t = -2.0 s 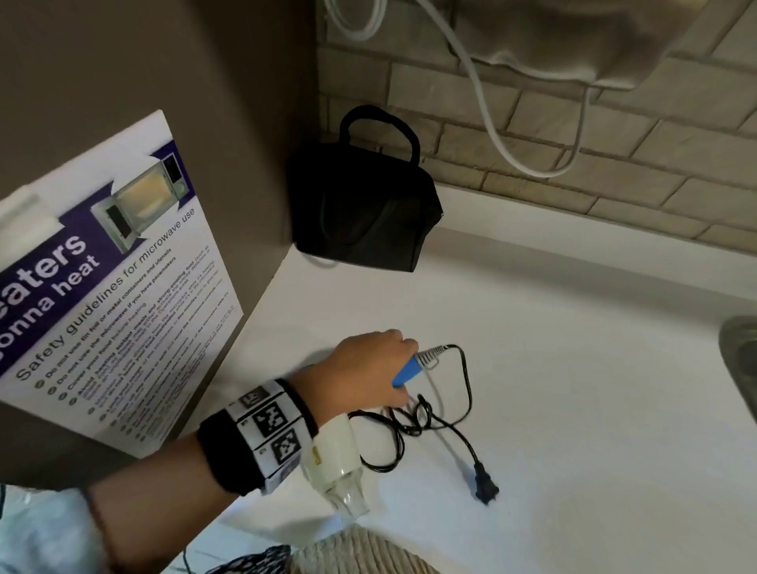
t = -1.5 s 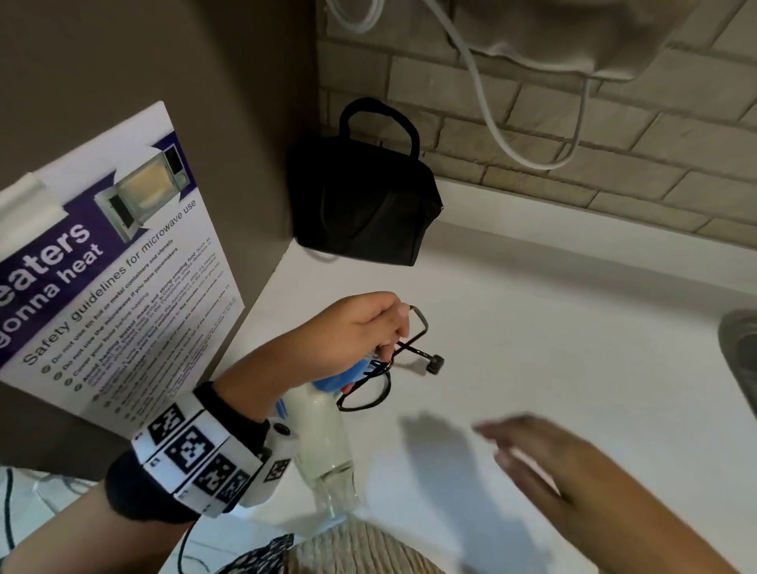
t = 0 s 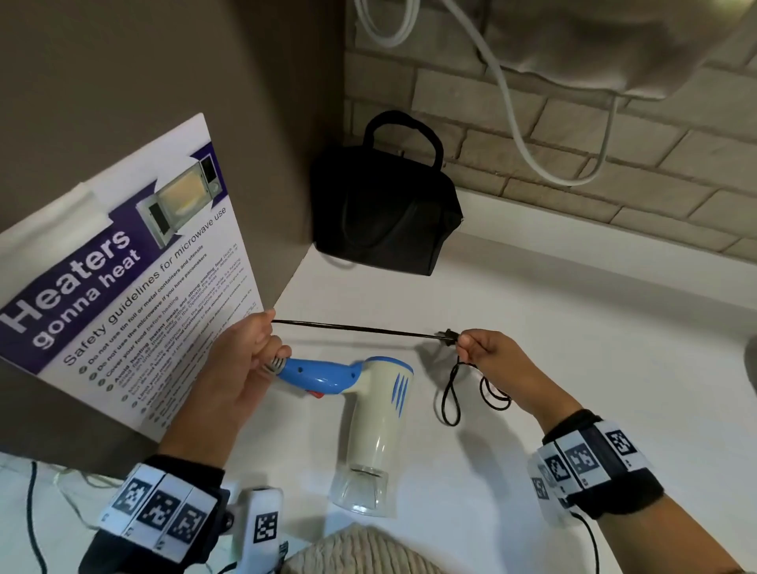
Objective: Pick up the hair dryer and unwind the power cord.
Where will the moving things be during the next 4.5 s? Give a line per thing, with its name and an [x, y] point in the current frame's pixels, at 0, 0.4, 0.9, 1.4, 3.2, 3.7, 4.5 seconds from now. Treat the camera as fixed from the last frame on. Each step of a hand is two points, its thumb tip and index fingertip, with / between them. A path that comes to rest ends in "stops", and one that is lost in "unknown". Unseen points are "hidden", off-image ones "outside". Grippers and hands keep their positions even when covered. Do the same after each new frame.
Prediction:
white and blue hair dryer with black power cord: [376, 408] [379, 410] [409, 431] [420, 438] [409, 431] [413, 430] [423, 433]
left hand: [274, 315]/[250, 336] [261, 342]/[246, 362] [366, 350]/[360, 345] [385, 273]/[402, 304] [181, 280]/[175, 301] [282, 351]/[293, 367] [422, 294]/[439, 315]
right hand: [462, 337]/[467, 362] [471, 344]/[470, 363] [434, 320]/[436, 355] [446, 308]/[448, 336] [498, 343]/[486, 356] [543, 339]/[523, 348] [509, 267]/[443, 316]

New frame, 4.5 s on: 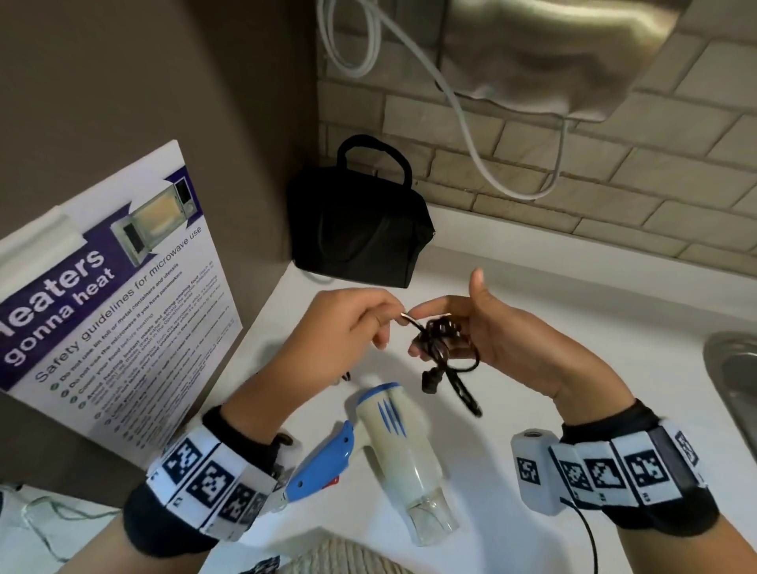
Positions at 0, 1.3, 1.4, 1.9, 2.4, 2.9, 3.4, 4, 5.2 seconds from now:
left hand: [390, 303]/[406, 322] [336, 292]/[346, 314] [354, 308]/[364, 328] [292, 313]/[305, 328] [287, 287]/[303, 302] [283, 244]/[298, 288] [284, 255]/[308, 285] [368, 265]/[387, 294] [325, 281]/[343, 302]
right hand: [468, 275]/[411, 323] [469, 299]/[417, 323] [452, 298]/[402, 315] [511, 290]/[503, 297] [497, 337]/[484, 362] [451, 331]/[444, 343] [454, 317]/[450, 327] [380, 281]/[369, 308] [446, 255]/[437, 289]

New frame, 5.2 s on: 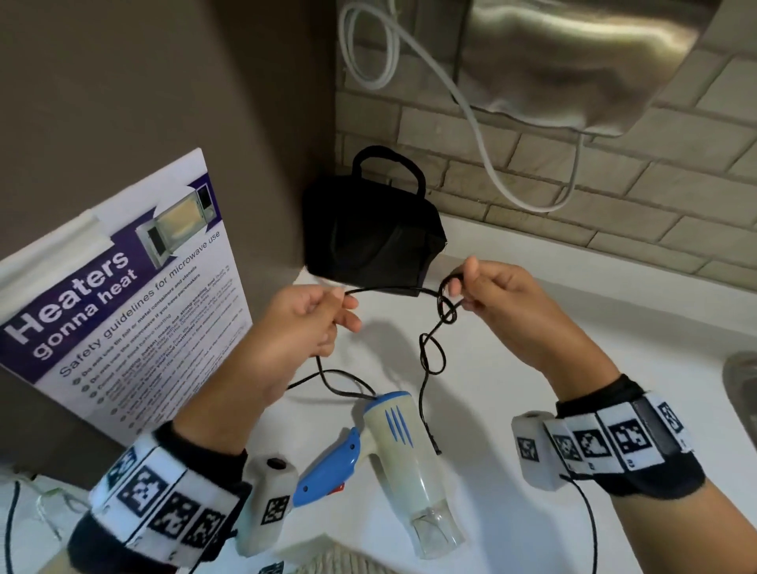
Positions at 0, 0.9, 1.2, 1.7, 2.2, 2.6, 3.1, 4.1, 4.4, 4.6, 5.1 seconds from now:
left hand: [338, 287]/[355, 308] [349, 320]/[371, 340] [383, 304]/[389, 321] [369, 302]/[377, 322] [368, 324]/[384, 341] [339, 343]/[349, 360] [344, 334]/[359, 346] [288, 335]/[289, 365] [285, 327]/[304, 346] [301, 338]/[316, 344] [417, 326]/[435, 303]
right hand: [458, 266]/[448, 299] [455, 314]/[446, 309] [429, 340]/[426, 335] [417, 348]/[400, 352] [421, 311]/[416, 323] [446, 322]/[442, 318] [411, 325]/[399, 284] [446, 347]/[428, 350] [471, 334]/[452, 342] [491, 298]/[476, 307] [450, 311]/[441, 331]

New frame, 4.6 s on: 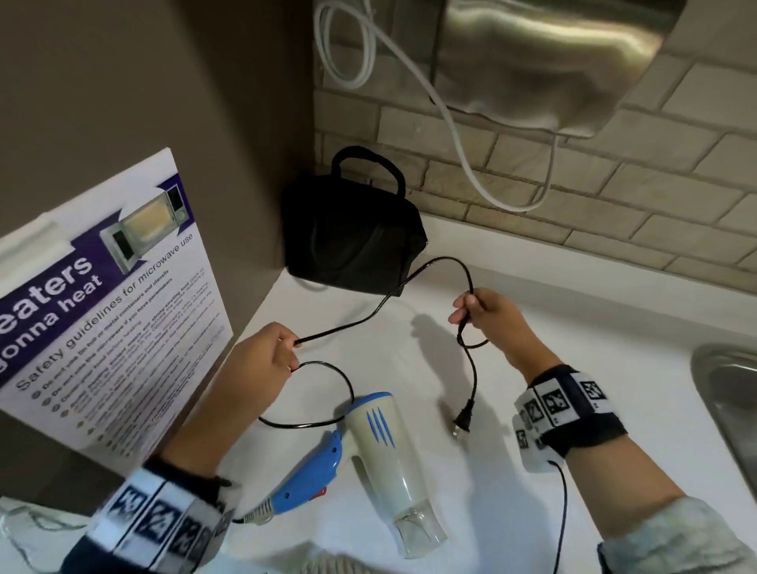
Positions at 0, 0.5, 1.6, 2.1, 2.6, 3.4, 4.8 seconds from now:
left hand: [281, 341]/[296, 347] [397, 327]/[415, 303] [341, 297]/[352, 309] [368, 327]/[375, 328] [392, 335]/[372, 360] [374, 328]/[349, 358] [386, 268]/[387, 226]
right hand: [471, 297]/[457, 306] [429, 311]/[421, 331] [462, 336]/[441, 333] [473, 305]/[479, 288] [443, 312]/[422, 315] [404, 307]/[376, 316] [387, 276]/[363, 249]

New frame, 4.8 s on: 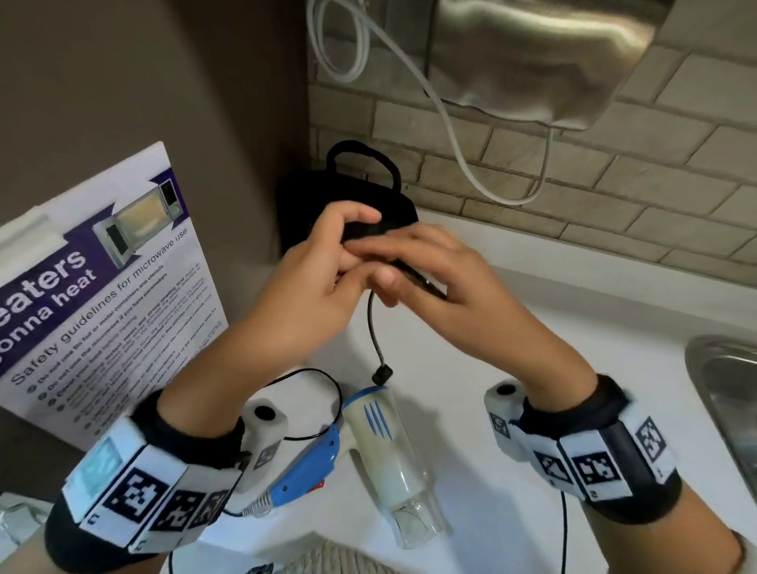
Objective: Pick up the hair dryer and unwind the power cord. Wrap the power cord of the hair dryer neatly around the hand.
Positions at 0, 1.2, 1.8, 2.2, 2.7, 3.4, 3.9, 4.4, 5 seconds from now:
white and blue hair dryer with black power cord: [380, 439] [379, 435] [377, 427] [376, 425] [376, 431] [378, 441] [376, 445] [381, 440] [357, 431]
left hand: [380, 260]/[381, 218] [358, 254]/[357, 251] [350, 237]/[350, 233] [354, 227]/[354, 223] [279, 168]/[276, 167] [330, 302]/[354, 296] [345, 319]/[349, 317] [319, 334]/[331, 331] [264, 392]/[270, 396]
right hand: [381, 268]/[356, 241] [417, 257]/[398, 223] [383, 239]/[350, 271] [398, 274]/[394, 299] [468, 321]/[450, 323] [494, 358]/[489, 368] [480, 355]/[488, 344] [465, 380]/[472, 354] [298, 494]/[277, 459]

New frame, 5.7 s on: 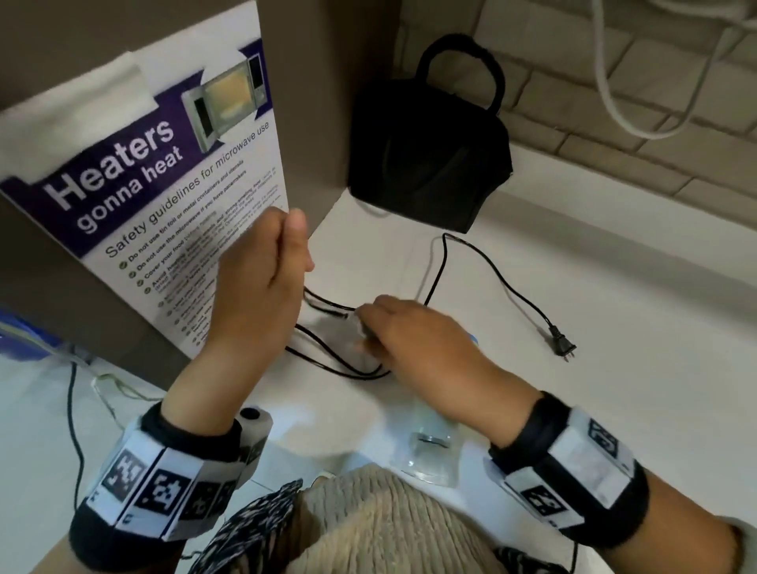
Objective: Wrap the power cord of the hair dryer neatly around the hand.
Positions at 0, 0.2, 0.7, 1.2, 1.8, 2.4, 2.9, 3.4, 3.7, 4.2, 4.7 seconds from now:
white and blue hair dryer with black power cord: [432, 414] [427, 379] [430, 385] [445, 370] [437, 334] [428, 321] [420, 307] [414, 316] [413, 320] [404, 296] [415, 293]
left hand: [292, 215]/[301, 255] [343, 231]/[348, 285] [443, 207]/[460, 204] [545, 175]/[537, 245] [446, 153]/[443, 52] [395, 104]/[415, 89] [413, 87]/[446, 99] [437, 118]/[493, 141] [460, 114]/[520, 145] [398, 96]/[423, 79] [415, 93]/[478, 118]
right hand: [374, 343]/[368, 333] [403, 306]/[418, 309] [413, 328]/[460, 249] [464, 277]/[467, 178] [502, 235]/[475, 231] [493, 309]/[468, 291] [452, 325]/[408, 299] outside/[475, 9] [423, 112]/[421, 127] [439, 256]/[417, 249] [486, 73]/[460, 87]

